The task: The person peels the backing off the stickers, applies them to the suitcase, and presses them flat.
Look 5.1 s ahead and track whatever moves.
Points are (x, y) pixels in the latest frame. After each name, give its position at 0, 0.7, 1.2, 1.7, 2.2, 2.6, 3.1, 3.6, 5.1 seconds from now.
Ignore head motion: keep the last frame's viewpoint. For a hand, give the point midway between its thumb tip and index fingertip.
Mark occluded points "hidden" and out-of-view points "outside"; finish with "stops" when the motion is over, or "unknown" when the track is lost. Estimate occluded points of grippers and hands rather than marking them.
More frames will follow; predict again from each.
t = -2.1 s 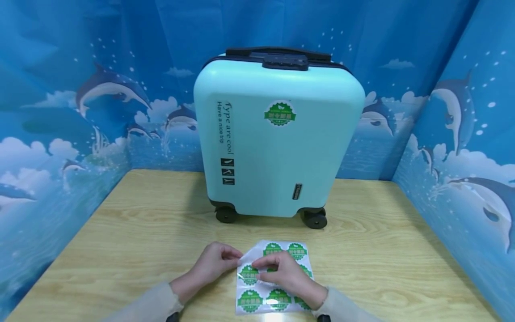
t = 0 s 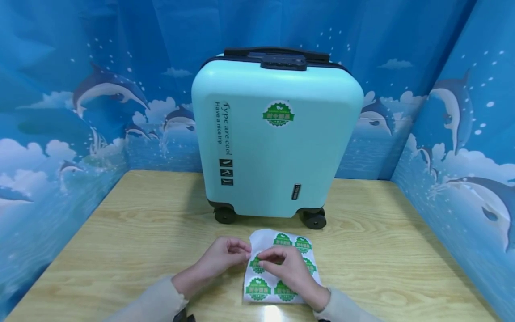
white sheet of green stickers: (282, 267) (284, 250) (286, 250) (287, 250) (290, 249) (287, 247) (285, 247) (281, 250) (269, 272)
round green sticker: (259, 263) (266, 255) stops
left hand: (250, 255) (256, 256) (258, 257) (258, 257) (257, 253) (255, 248) (251, 243) (246, 243) (233, 255)
right hand: (257, 261) (257, 264) (258, 265) (258, 265) (262, 266) (264, 264) (268, 263) (269, 266) (274, 263)

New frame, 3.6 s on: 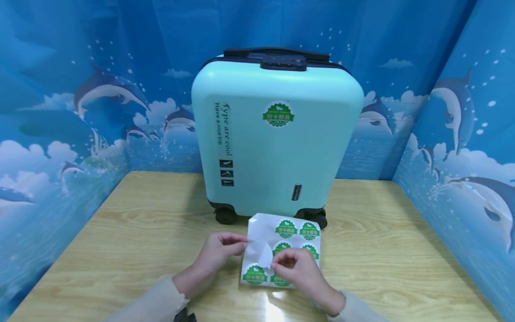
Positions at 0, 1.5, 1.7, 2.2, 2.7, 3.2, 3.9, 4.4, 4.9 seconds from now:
white sheet of green stickers: (282, 250) (269, 273) stops
round green sticker: (264, 255) (266, 256) (266, 253) (265, 245) (263, 237) (264, 229) (268, 227) (267, 223) (265, 211)
left hand: (246, 244) (234, 256) (233, 253) (242, 243) (256, 241) (263, 235) (267, 232) (266, 228) (255, 214)
right hand: (270, 267) (275, 263) (276, 261) (274, 253) (272, 246) (273, 239) (268, 230) (266, 225) (272, 221)

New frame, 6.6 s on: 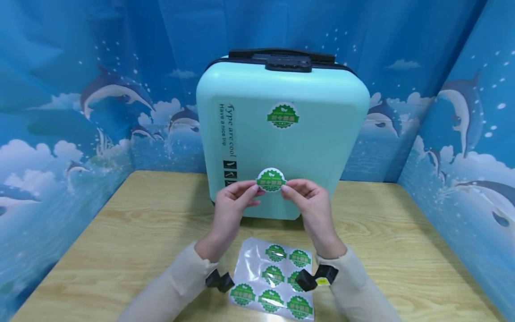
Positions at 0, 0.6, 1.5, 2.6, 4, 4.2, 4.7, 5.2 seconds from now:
round green sticker: (271, 180) (274, 171) (277, 152) (278, 145) stops
left hand: (258, 185) (262, 171) (265, 151) (266, 144) stops
right hand: (283, 186) (286, 175) (288, 157) (290, 149) stops

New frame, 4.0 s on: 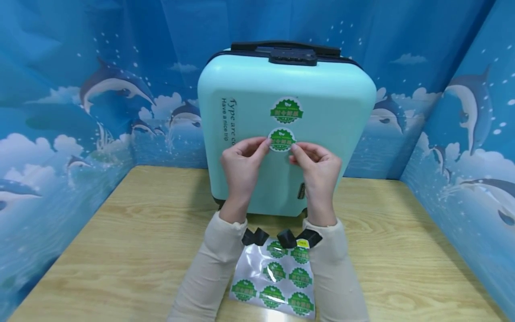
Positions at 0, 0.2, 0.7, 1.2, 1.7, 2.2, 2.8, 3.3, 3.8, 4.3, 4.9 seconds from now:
left hand: (269, 138) (269, 138) (269, 138) (269, 138) (269, 137) (269, 138) (268, 138) (267, 140) (269, 137) (275, 134) (284, 133)

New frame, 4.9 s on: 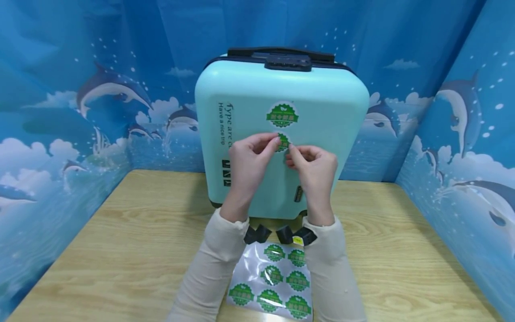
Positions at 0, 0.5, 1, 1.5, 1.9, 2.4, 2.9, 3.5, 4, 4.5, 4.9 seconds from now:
left hand: (280, 136) (287, 137) (290, 139) (291, 146) (277, 163) (264, 195) (246, 218) (232, 243) (228, 260) (225, 273) (222, 282)
right hand: (288, 146) (289, 147) (291, 149) (294, 156) (280, 178) (271, 209) (267, 234) (263, 256) (260, 271) (255, 280) (256, 284)

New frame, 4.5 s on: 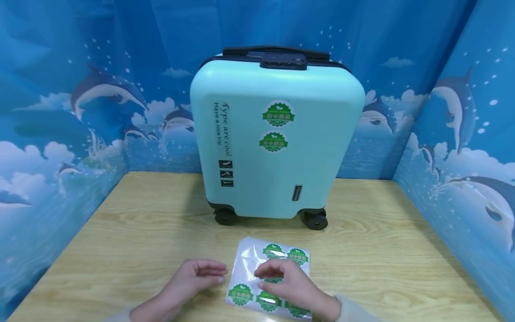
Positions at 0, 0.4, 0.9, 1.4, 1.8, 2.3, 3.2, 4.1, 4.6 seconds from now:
white sheet of green stickers: (270, 275) (270, 275) (270, 275) (271, 277) (275, 280) (283, 287) (289, 296) (293, 294) (288, 274)
left hand: (224, 274) (221, 282) (221, 290) (225, 292) (232, 291) (238, 290) (243, 295) (248, 287) (248, 264)
right hand: (254, 280) (255, 284) (250, 291) (249, 297) (249, 298) (250, 295) (250, 294) (253, 283) (253, 269)

